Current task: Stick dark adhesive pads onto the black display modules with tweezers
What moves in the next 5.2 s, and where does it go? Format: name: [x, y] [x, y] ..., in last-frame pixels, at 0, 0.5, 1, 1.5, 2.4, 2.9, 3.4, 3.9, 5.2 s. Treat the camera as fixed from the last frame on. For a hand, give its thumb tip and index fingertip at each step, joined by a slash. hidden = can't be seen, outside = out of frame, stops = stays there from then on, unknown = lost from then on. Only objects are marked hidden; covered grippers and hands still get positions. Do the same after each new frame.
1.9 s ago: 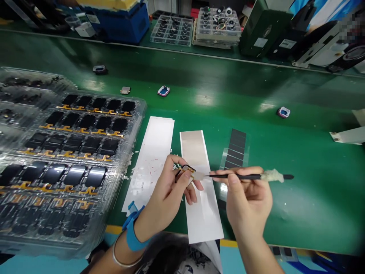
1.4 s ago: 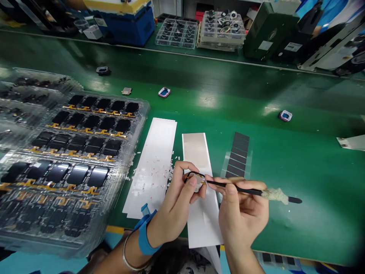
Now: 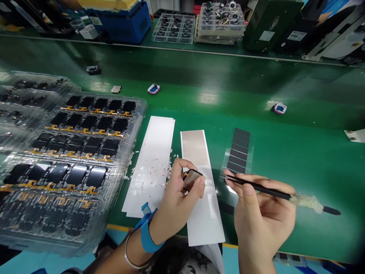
black tweezers with taped grip: [281, 195] [283, 202] [291, 213] [289, 211] [287, 209] [305, 214] [339, 257] [326, 260] [316, 252]
black display module: [192, 178] [231, 211] hidden hidden hidden [236, 210] [222, 202] [226, 195] [227, 192]
dark adhesive pad: [227, 209] [227, 209] [227, 209] [227, 209] [228, 201] [241, 196] [227, 201] [224, 194] hidden
left hand: [201, 174]/[195, 174] [228, 216]/[232, 215] [225, 217]/[232, 220] [230, 223]/[237, 222] [237, 224]/[239, 223] [232, 212]/[239, 213] [230, 202]/[239, 200] [230, 203]/[239, 177] [227, 197]/[237, 172]
right hand: [247, 183]/[261, 185] [257, 198]/[262, 194] [260, 208]/[265, 205] [260, 208]/[267, 205] [259, 204]/[266, 202] [279, 205]/[288, 206] [276, 224]/[303, 235] [262, 219]/[287, 233] [259, 215]/[284, 227]

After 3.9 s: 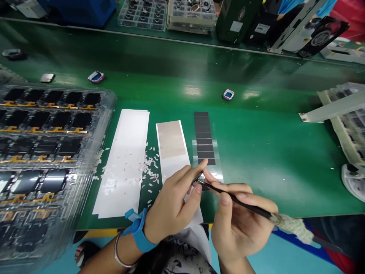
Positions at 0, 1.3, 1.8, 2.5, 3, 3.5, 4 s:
black tweezers with taped grip: [268, 215] [263, 211] [260, 198] [261, 201] [258, 208] [258, 208] [260, 212]
right hand: [225, 194]/[241, 200] [224, 191]/[241, 196] [226, 187]/[239, 188] [221, 187]/[237, 189] [219, 190]/[235, 192] [220, 190]/[236, 194] [219, 192]/[234, 197]

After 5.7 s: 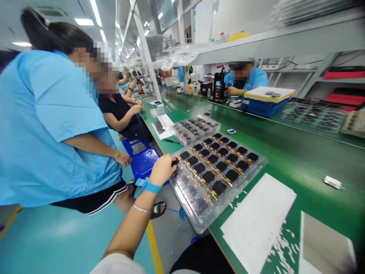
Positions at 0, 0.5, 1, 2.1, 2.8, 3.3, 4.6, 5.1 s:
black display module: [175, 161] [176, 160] [184, 155] stops
black display module: hidden hidden [242, 206] outside [308, 268] [294, 247] [299, 257] [299, 259]
left hand: [178, 164]/[176, 160] [178, 162]/[175, 157] [238, 201]/[238, 207] outside outside [305, 249]/[305, 251] [309, 262]/[306, 262] [311, 263]/[305, 262]

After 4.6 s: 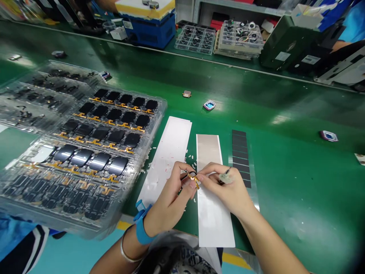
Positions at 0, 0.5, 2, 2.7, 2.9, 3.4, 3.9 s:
black tweezers with taped grip: [220, 177] [218, 182] [256, 164] [263, 167] [267, 168] [260, 163] [256, 162]
black display module: [188, 178] [189, 179] [220, 190] [221, 190] [221, 189] hidden hidden
left hand: [192, 177]/[193, 176] [194, 176]/[193, 176] [219, 192]/[223, 195] [219, 191]/[223, 192] [220, 192]/[223, 189] [222, 191]/[226, 190] [226, 191]/[228, 189]
right hand: [197, 176]/[198, 181] [197, 176]/[198, 182] [235, 162]/[238, 162] [239, 165]/[243, 167] [247, 163]/[251, 166] [239, 161]/[245, 162] [239, 160]/[244, 160]

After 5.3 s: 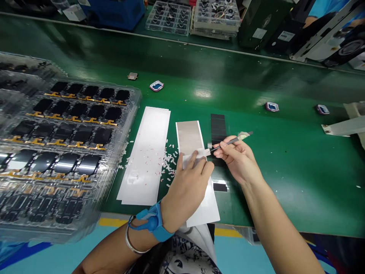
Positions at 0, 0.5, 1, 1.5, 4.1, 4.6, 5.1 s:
black tweezers with taped grip: [231, 142] [247, 171] [241, 175] [240, 175] hidden hidden [249, 143]
black display module: hidden [194, 165] [193, 165] [193, 164] hidden [171, 159] [162, 163]
small beige adhesive patch: [204, 153] [202, 165] [197, 167] [197, 167] hidden hidden hidden
left hand: [202, 172]/[209, 173] [192, 156]/[195, 161] stops
right hand: [219, 141]/[224, 142] [227, 166]/[232, 166] [218, 168]/[226, 171] [218, 169]/[225, 171] unknown

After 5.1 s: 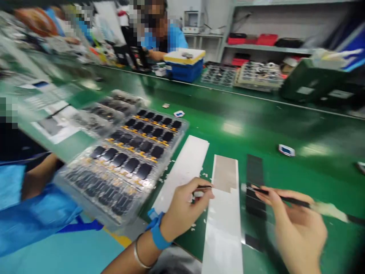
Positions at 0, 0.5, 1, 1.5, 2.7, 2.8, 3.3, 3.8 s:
black tweezers with taped grip: [302, 203] [320, 213] outside outside outside outside [321, 273] [314, 266]
black display module: [201, 191] [206, 196] outside outside [244, 241] [242, 235] [231, 210] [231, 207]
dark adhesive pad: [253, 243] [253, 243] [253, 243] [253, 243] [273, 246] [259, 239] [234, 210] [232, 207]
left hand: [211, 192]/[213, 188] [213, 196]/[218, 192] [262, 272]/[270, 273] outside [256, 245]/[268, 241] [252, 240]/[263, 232] [236, 218]/[245, 192] [233, 215]/[242, 190]
right hand: [275, 193]/[279, 196] [281, 195]/[288, 199] [301, 256]/[306, 255] [297, 269]/[303, 269] outside outside [268, 233]/[283, 244] [264, 231]/[278, 239]

